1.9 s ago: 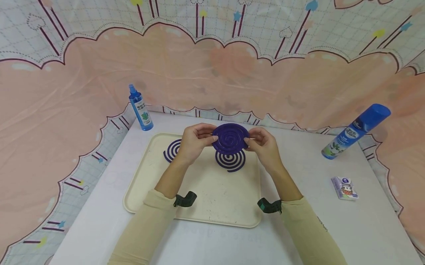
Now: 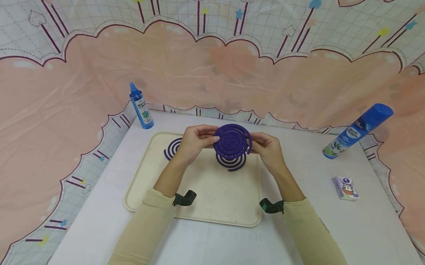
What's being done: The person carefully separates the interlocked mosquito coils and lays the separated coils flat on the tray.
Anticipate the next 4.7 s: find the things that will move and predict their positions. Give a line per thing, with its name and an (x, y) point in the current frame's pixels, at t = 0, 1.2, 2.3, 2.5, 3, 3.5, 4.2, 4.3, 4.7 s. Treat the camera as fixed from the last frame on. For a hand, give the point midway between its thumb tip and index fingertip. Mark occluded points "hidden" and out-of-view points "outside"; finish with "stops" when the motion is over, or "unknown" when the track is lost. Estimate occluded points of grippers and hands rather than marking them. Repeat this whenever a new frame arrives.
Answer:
purple spiral mosquito coil: (232, 140) (233, 140) (233, 140) (233, 140) (232, 141) (231, 149) (230, 143) (227, 141) (219, 138)
purple spiral mosquito coil: (232, 141) (233, 142) (232, 143) (232, 144) (232, 146) (231, 154) (235, 147) (236, 144) (242, 141)
left hand: (214, 134) (215, 135) (215, 140) (215, 141) (215, 138) (215, 147) (214, 142) (212, 141) (204, 138)

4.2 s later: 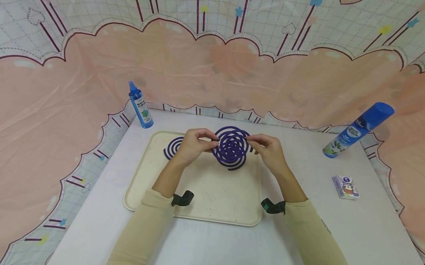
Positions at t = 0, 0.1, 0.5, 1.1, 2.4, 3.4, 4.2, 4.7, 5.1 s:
purple spiral mosquito coil: (230, 142) (227, 141) (219, 137) (193, 142) (177, 183) stops
purple spiral mosquito coil: (234, 146) (236, 143) (241, 140) (249, 148) (231, 188) stops
left hand: (213, 142) (212, 140) (204, 137) (178, 142) (162, 185) stops
right hand: (243, 140) (245, 139) (248, 140) (255, 149) (237, 187) stops

